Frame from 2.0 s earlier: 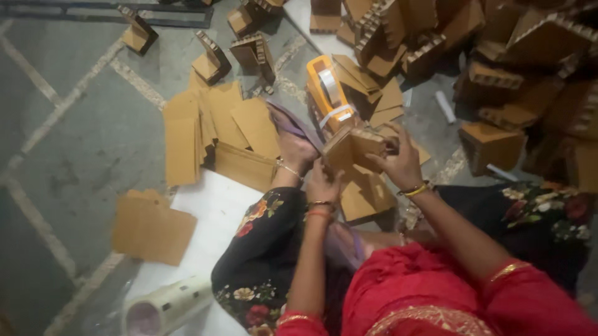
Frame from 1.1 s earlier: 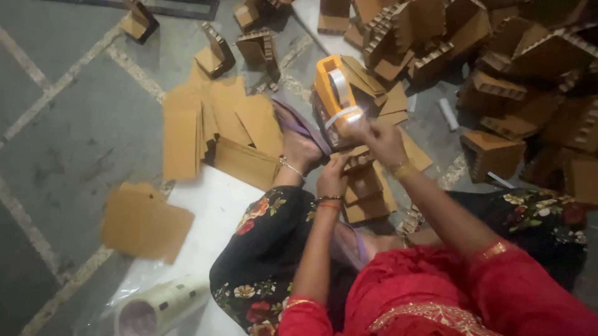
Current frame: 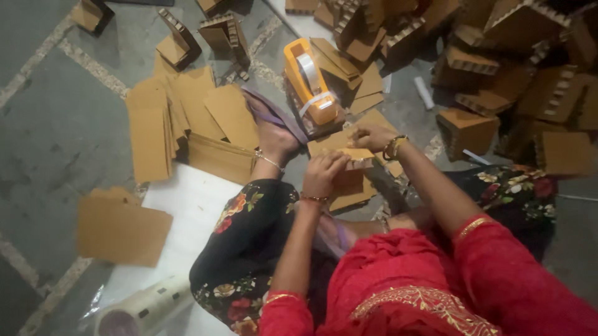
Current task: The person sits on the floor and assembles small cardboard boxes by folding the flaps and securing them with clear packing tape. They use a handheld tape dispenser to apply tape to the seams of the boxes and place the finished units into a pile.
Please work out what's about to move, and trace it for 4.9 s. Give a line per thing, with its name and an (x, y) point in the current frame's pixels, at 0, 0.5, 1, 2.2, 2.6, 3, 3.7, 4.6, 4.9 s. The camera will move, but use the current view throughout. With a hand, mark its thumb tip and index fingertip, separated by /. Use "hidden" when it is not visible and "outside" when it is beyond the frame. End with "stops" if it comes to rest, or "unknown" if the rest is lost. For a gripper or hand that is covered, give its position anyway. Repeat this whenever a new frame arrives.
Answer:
honeycomb cardboard corner piece: (351, 166) (347, 162) (353, 161) (353, 158) (376, 168) (354, 191) hidden hidden hidden
honeycomb cardboard corner piece: (525, 28) (525, 28) (525, 28) (525, 28) (525, 28) (525, 28) hidden (343, 165) (349, 182)
left hand: (339, 169)/(347, 155) (341, 170)/(331, 145) (345, 163)/(342, 149) (344, 166)/(342, 148) (366, 187)/(369, 176) (336, 198)/(332, 176) (345, 193)/(337, 194) (308, 163)/(296, 162) (308, 161)/(300, 162)
right hand: (351, 143)/(352, 139) (351, 166)/(351, 150) (332, 100)/(337, 95) (335, 122)/(341, 121) (377, 154)/(374, 151) (415, 156)/(371, 146) (433, 79)/(441, 63) (362, 184)/(356, 177) (356, 179)/(352, 149)

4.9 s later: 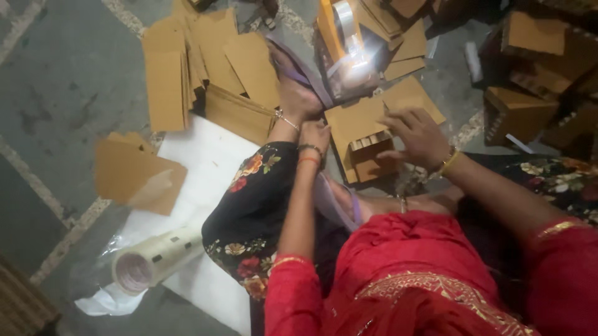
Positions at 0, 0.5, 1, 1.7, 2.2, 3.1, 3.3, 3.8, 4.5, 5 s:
honeycomb cardboard corner piece: (374, 156) (348, 154) (367, 148) (370, 149) (364, 137) (361, 130) (355, 136) (360, 130) (383, 146) (370, 135)
flat brown card sheet: (414, 99) (414, 99) (401, 107) hidden hidden hidden hidden hidden hidden hidden
left hand: (328, 127)/(319, 127) (334, 132)/(335, 121) (343, 146)/(343, 132) (344, 143)/(348, 131) (354, 138)/(349, 122) (338, 130)/(341, 113) (337, 127)/(344, 112) (344, 136)/(348, 118) (355, 146)/(365, 137) (339, 138)/(314, 118)
right hand: (382, 153)/(384, 121) (360, 144)/(353, 121) (393, 124)/(416, 95) (368, 159)/(380, 133) (362, 140)/(370, 120) (365, 53)/(367, 48) (361, 101)/(362, 103) (366, 122)/(372, 97) (387, 121)/(385, 111) (371, 122)/(369, 107)

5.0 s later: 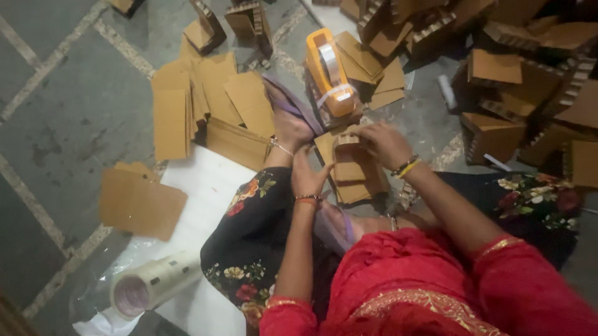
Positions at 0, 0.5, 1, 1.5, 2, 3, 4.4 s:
honeycomb cardboard corner piece: (353, 157) (356, 162) (356, 160) (356, 159) (351, 154) (350, 161) (369, 167)
left hand: (332, 163)/(308, 147) (338, 160)/(340, 141) (337, 158)/(344, 141) (340, 161)/(347, 141) (339, 161)/(351, 146) (336, 163)/(336, 143) (352, 168)/(359, 151)
right hand: (360, 146)/(356, 132) (336, 87)/(340, 87) (367, 159)/(378, 159) (343, 113)/(347, 113) (358, 130)/(360, 125) (332, 95)/(336, 95) (362, 150)/(374, 151)

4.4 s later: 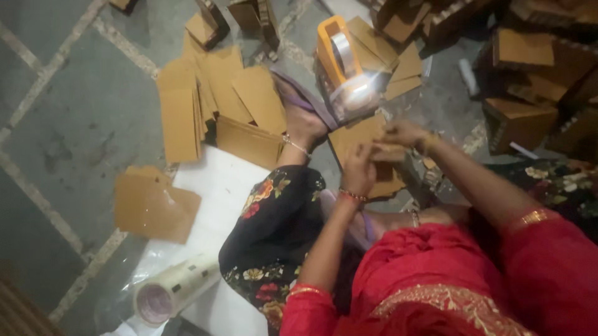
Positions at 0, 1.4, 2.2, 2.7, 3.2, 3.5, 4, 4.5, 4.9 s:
honeycomb cardboard corner piece: (523, 51) (511, 57) (387, 187) (386, 175) (378, 165) (369, 166) (378, 164) (380, 166) (382, 163)
bunch of brown card sheets: (372, 45) (372, 45) (372, 45) (372, 45) (360, 39) (399, 39) (441, 132) stops
flat brown card sheet: hidden hidden hidden hidden hidden (385, 67) (385, 67) (393, 65) (428, 118)
left hand: (369, 162)/(377, 145) (329, 158)/(332, 147) (346, 161)/(328, 133) (363, 173)/(346, 149) (349, 164)/(359, 151) (350, 162)/(359, 153) (356, 161)/(362, 155) (353, 162)/(359, 154) (348, 162)/(355, 150)
right hand: (378, 142)/(390, 143) (472, 101)/(480, 79) (383, 172)/(368, 161) (376, 166)/(363, 155) (368, 81)/(371, 48) (417, 60)/(421, 49) (411, 83)/(412, 71) (394, 78)/(394, 79) (428, 92)/(430, 86)

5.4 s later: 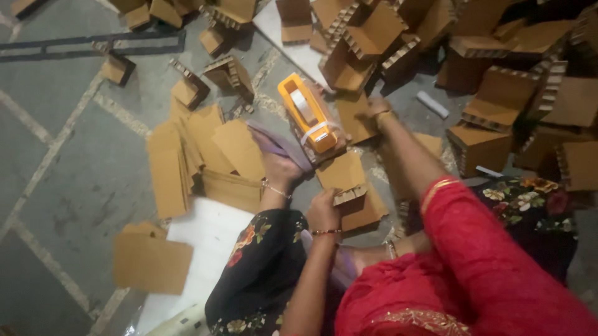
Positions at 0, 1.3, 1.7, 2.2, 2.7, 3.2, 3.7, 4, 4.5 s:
honeycomb cardboard corner piece: (353, 205) (358, 198) (359, 191) (360, 190) (357, 199) (376, 199) (331, 171) (348, 191) (364, 180)
left hand: (331, 202)/(339, 191) (347, 203)/(346, 186) (341, 191)/(345, 177) (342, 190)/(344, 177) (337, 195)/(347, 182) (362, 215)/(370, 200) (332, 191)/(305, 188) (347, 195)/(328, 174) (342, 182)/(346, 171)
right hand: (355, 116)/(361, 112) (362, 195)/(365, 180) (338, 129)/(341, 123) (367, 189)/(372, 193) (338, 159)/(343, 157) (379, 173)/(376, 166) (342, 179)/(348, 154) (355, 182)/(347, 171) (362, 129)/(360, 132)

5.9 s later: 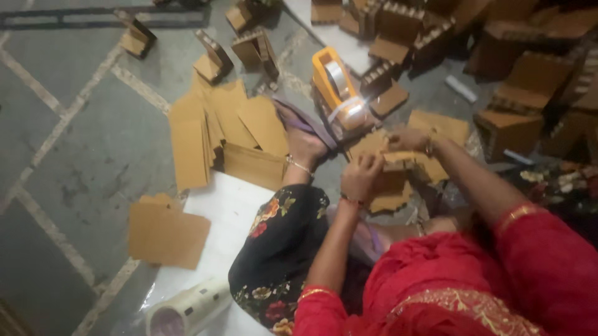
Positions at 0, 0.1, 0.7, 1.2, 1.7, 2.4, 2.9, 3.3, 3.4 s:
honeycomb cardboard corner piece: (392, 170) (394, 169) (378, 165) (383, 168) (376, 155) (380, 177) (422, 182) outside outside
left hand: (376, 169)/(380, 158) (378, 169)/(383, 159) (363, 168)/(364, 147) (366, 162)/(358, 146) (366, 166)/(359, 147) (369, 184)/(371, 168) (371, 177)/(378, 171) (377, 183)/(372, 176) (380, 188)/(372, 175)
right hand: (386, 145)/(386, 143) (391, 145)/(390, 143) (380, 153)/(381, 144) (372, 144)/(377, 146) (380, 154)/(375, 133) (378, 162)/(375, 153) (438, 174)/(427, 148) outside outside

